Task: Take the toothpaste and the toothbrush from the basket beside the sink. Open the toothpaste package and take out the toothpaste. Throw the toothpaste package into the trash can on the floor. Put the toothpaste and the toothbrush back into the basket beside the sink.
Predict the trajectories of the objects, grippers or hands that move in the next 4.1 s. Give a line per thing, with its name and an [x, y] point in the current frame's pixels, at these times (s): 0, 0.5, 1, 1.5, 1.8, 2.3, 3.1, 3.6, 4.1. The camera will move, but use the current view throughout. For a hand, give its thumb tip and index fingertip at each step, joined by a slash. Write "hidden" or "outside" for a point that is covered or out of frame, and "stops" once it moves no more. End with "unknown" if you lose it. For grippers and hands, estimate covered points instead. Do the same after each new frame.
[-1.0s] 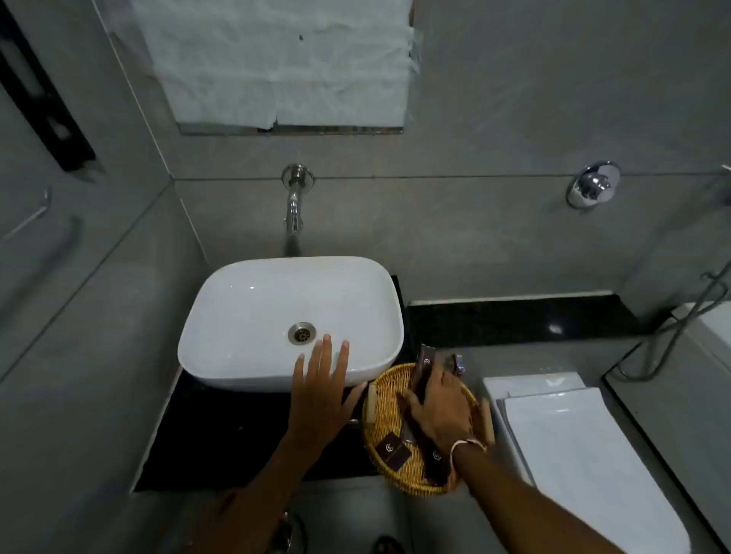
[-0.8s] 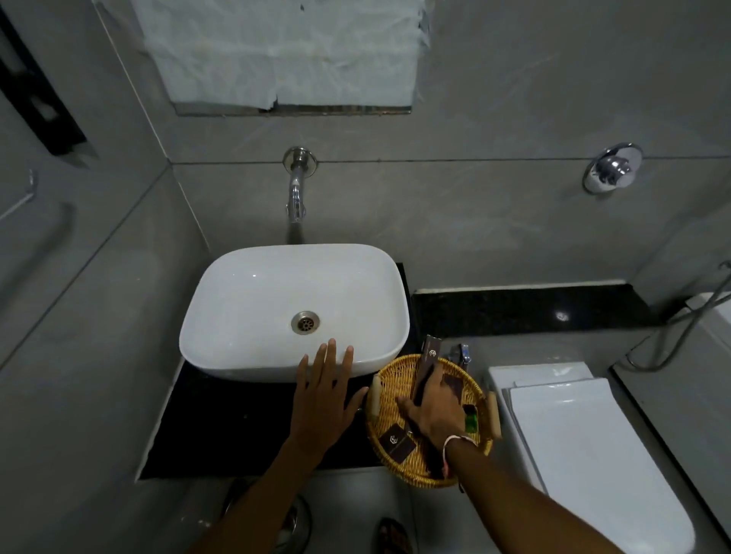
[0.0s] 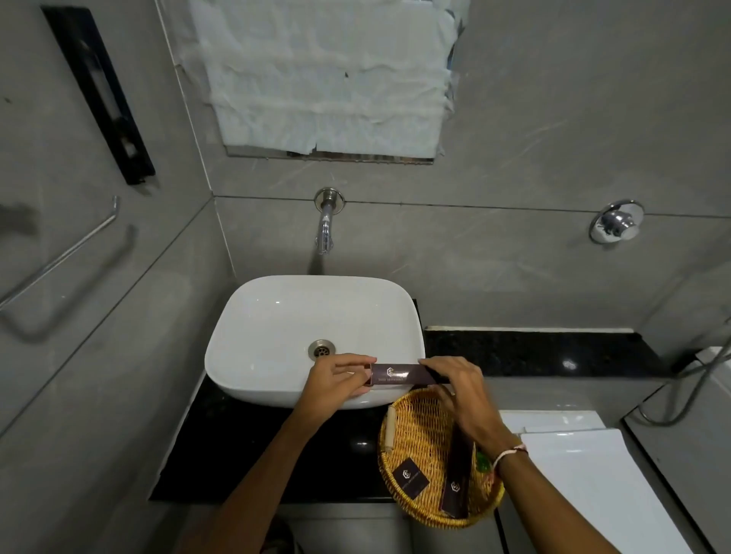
long dark brown toothpaste box: [405, 374] [379, 302] [360, 296] [243, 392] [201, 539] [240, 533] hidden hidden hidden
small red and blue toothpaste tube: hidden [338, 367] [316, 363] outside outside outside [180, 512] [340, 398] [425, 415]
white toothbrush: hidden hidden hidden [175, 545] outside outside [227, 514] [414, 386] [455, 409]
left hand: [368, 372]/[373, 360] [333, 344]/[350, 336] [311, 374]/[319, 361] outside/[157, 551] outside outside [190, 517]/[196, 505] [344, 405]/[341, 390] [430, 415]/[422, 403]
right hand: [432, 386]/[423, 360] [396, 298]/[374, 291] [387, 286]/[362, 277] [257, 439]/[262, 415] outside/[202, 548] outside/[251, 537] [278, 517]/[275, 517] [421, 421]/[416, 420] [453, 439]/[457, 436]

